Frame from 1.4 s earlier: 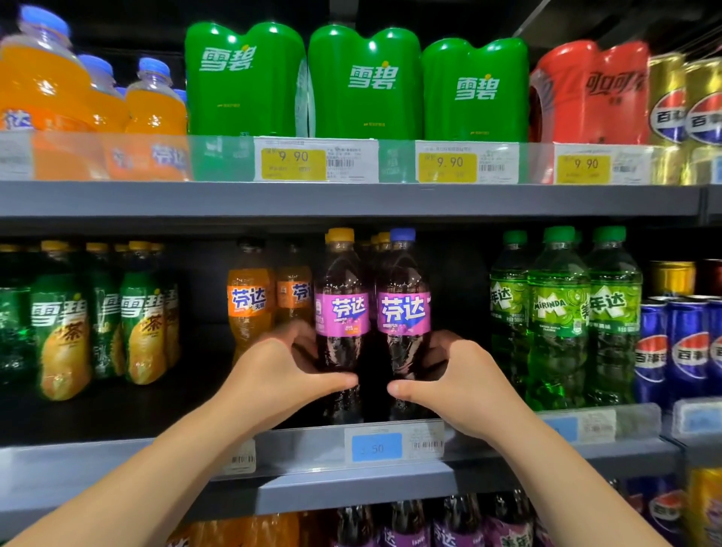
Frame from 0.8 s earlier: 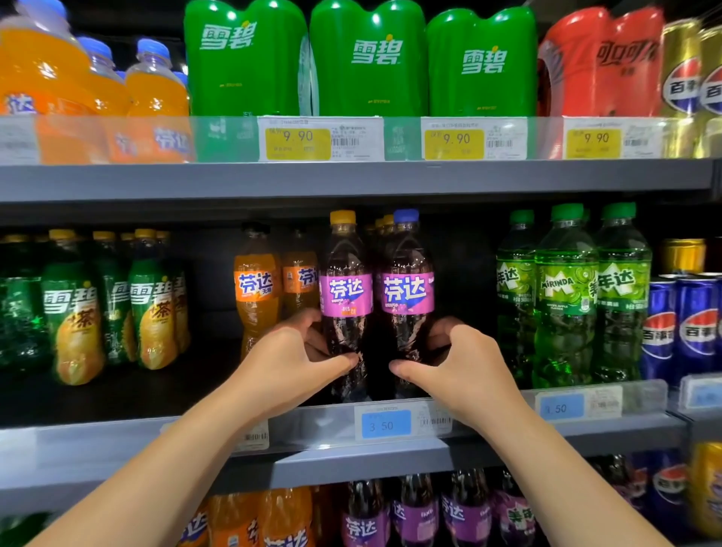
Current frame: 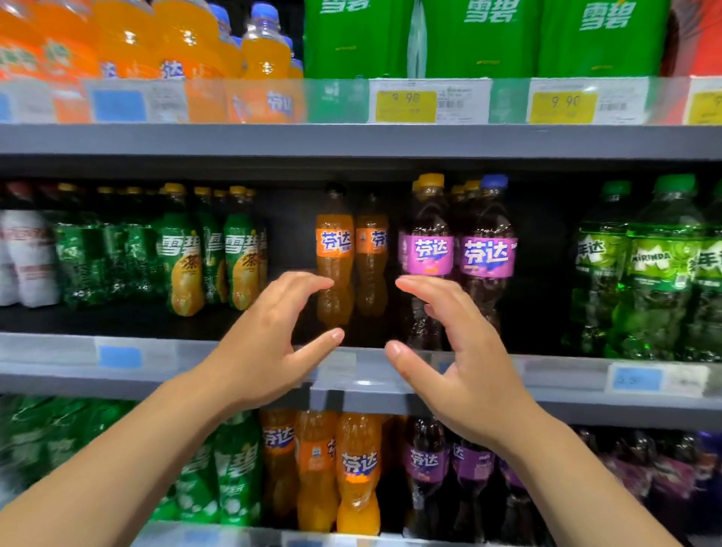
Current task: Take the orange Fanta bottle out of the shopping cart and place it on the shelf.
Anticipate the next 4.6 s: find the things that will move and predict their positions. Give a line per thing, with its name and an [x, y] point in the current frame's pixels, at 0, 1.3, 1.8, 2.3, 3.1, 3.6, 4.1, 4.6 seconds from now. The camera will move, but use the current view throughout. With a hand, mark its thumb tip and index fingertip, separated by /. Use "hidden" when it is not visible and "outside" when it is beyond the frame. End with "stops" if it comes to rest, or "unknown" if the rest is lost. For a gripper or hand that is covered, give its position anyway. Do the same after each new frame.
right hand: [390, 343]/[393, 282] outside outside unknown

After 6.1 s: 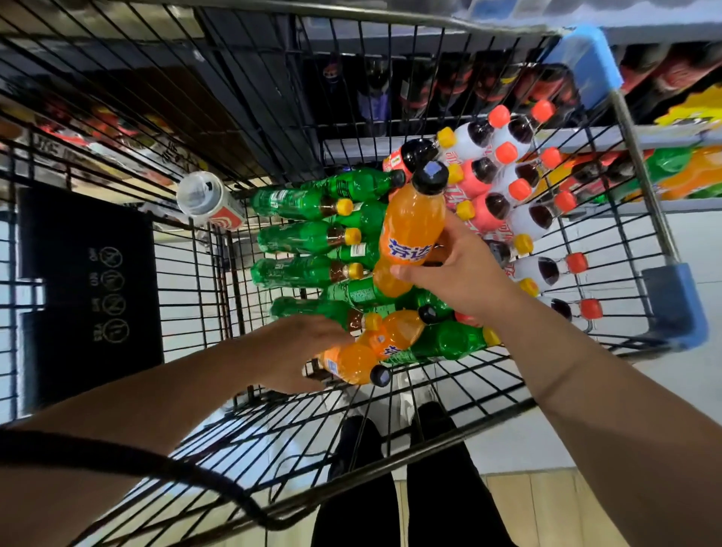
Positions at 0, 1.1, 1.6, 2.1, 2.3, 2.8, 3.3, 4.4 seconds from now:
orange Fanta bottle with black cap: [411, 231] [424, 253] outside hidden hidden hidden hidden hidden
orange Fanta bottle with black cap: [345, 360] [320, 307] [394, 265] hidden hidden hidden hidden hidden
left hand: [327, 380]/[352, 332] [335, 319]/[321, 274] [515, 195]/[463, 136] unknown
right hand: [391, 271]/[404, 219] [402, 295]/[419, 236] [715, 372]/outside unknown

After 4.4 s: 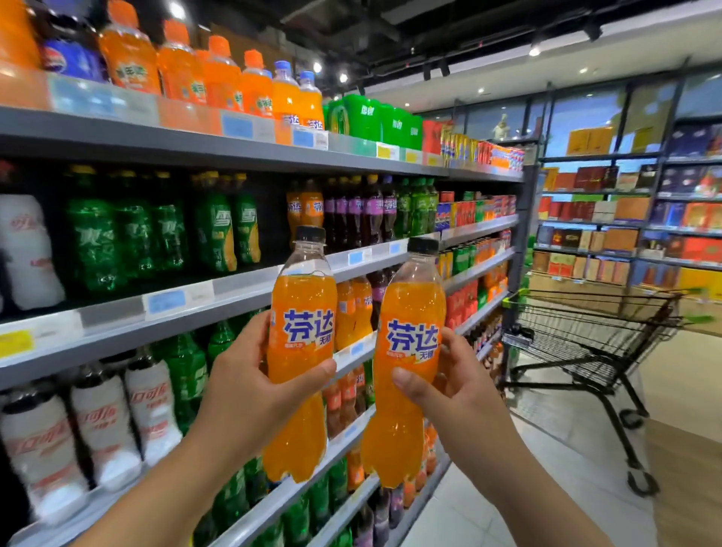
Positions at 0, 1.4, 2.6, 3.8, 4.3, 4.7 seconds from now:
orange Fanta bottle with black cap: [406, 361] [394, 217] [340, 217] [338, 215] stops
orange Fanta bottle with black cap: [300, 355] [334, 213] [311, 223] stops
left hand: [346, 358]/[308, 314] [366, 219]/[340, 200] [333, 223]/[310, 208] [324, 235]/[301, 213] [325, 234]/[308, 221] [324, 234]/[313, 226]
right hand: [404, 367]/[418, 320] [394, 222]/[391, 207] [338, 225]/[339, 210] [344, 235]/[333, 223] stops

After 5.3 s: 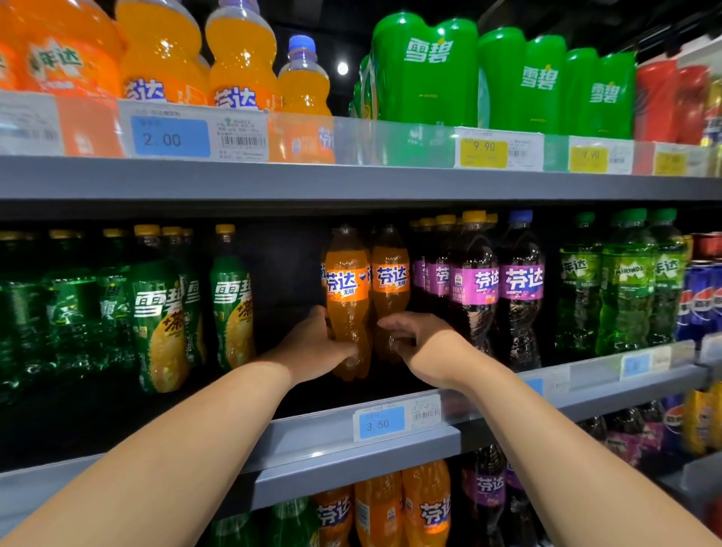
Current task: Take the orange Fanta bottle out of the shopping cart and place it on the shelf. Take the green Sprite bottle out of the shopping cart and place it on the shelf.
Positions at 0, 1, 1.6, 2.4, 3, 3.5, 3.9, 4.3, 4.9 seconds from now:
orange Fanta bottle with black cap: [389, 291] [393, 285] [405, 286] hidden hidden hidden hidden hidden hidden
left hand: [361, 342]/[341, 316] [365, 328]/[341, 308] [343, 345]/[316, 295] outside unknown
right hand: [403, 346]/[379, 318] [371, 335]/[372, 328] [389, 333]/[386, 297] outside unknown

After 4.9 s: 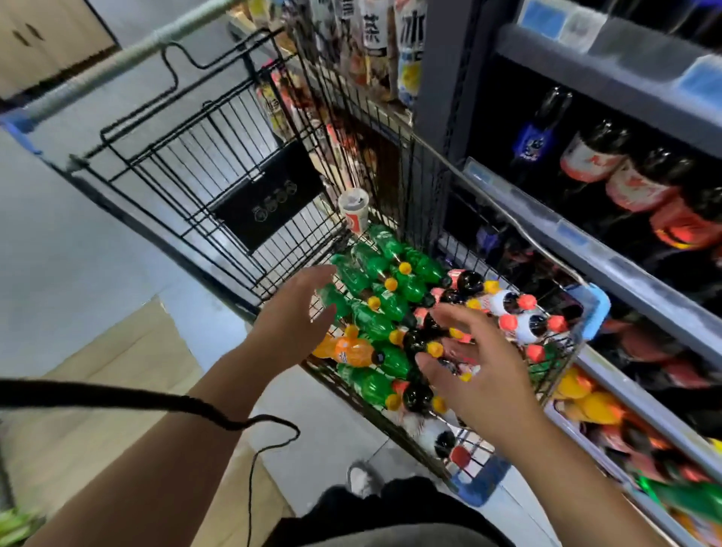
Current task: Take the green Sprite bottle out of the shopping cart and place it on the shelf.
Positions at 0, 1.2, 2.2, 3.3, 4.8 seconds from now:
orange Fanta bottle with black cap: [346, 351] [346, 351] [346, 351] [341, 340] [411, 194]
green Sprite bottle with yellow cap: [336, 305] [338, 311] [396, 295] [391, 307] [520, 290]
left hand: [331, 306]/[333, 268] [323, 307]/[353, 298] [362, 297]/[380, 282] [337, 339]/[352, 328] [390, 235]/[416, 210]
right hand: [418, 355]/[432, 308] [349, 336]/[377, 312] [366, 313]/[400, 297] [367, 307]/[405, 296] [443, 301]/[518, 286]

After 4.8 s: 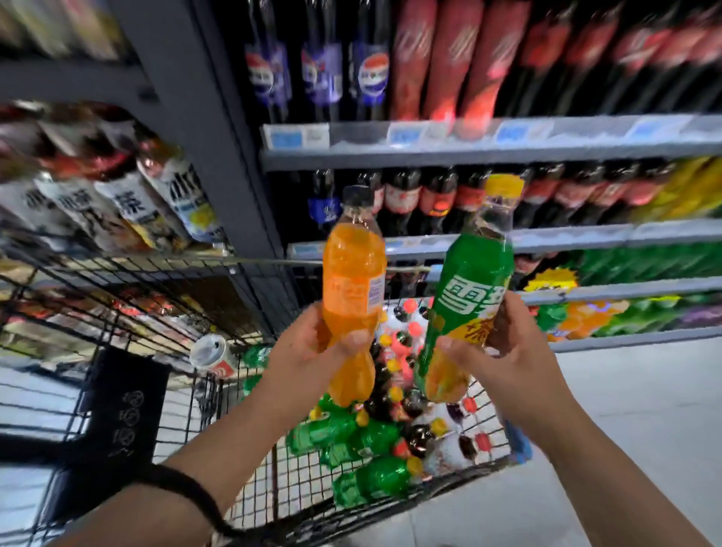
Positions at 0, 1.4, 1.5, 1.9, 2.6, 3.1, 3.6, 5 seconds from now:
orange Fanta bottle with black cap: [353, 295] outside outside outside outside outside outside hidden
green Sprite bottle with yellow cap: [469, 293] outside outside outside outside outside outside hidden
left hand: [370, 333]/[365, 303] outside outside outside outside outside outside unknown
right hand: [442, 339]/[470, 292] outside outside outside outside outside outside unknown

